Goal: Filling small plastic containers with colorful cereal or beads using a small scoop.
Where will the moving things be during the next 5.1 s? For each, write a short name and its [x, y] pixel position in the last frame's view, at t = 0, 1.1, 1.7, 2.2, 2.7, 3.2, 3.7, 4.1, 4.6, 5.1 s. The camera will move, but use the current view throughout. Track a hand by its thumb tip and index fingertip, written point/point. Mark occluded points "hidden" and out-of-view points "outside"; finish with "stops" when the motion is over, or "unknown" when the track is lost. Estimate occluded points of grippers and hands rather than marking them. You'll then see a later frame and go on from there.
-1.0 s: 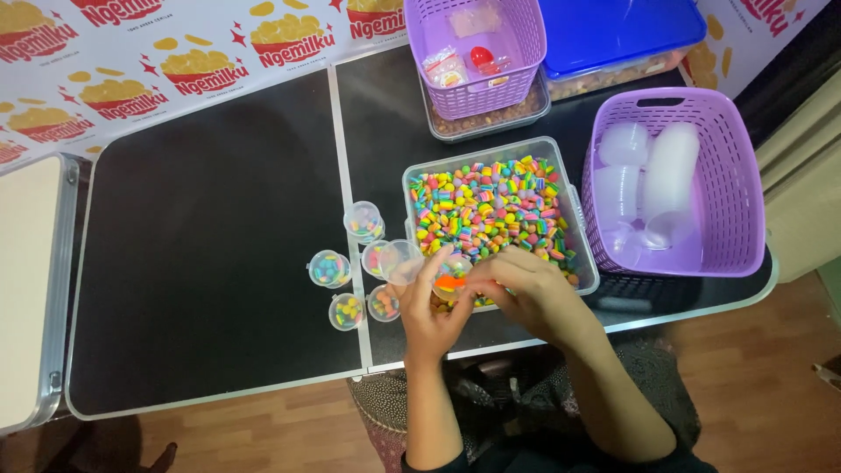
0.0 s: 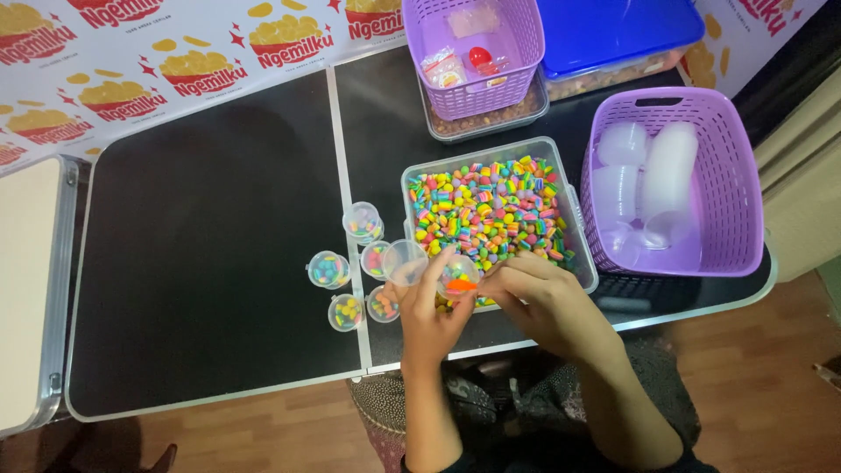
small orange scoop: [464, 285] [497, 270] [497, 271] [487, 262] [478, 271] [517, 238] [511, 248] [510, 256] [508, 259] [513, 254]
right hand: [487, 287]/[491, 299] [500, 267]/[488, 257] [498, 266]/[485, 258] [485, 258]/[484, 242] [470, 269]/[481, 260] [521, 235]/[518, 231] [513, 245]/[504, 242] [515, 252]/[507, 254] [508, 250]/[497, 257] [514, 242]/[502, 242]

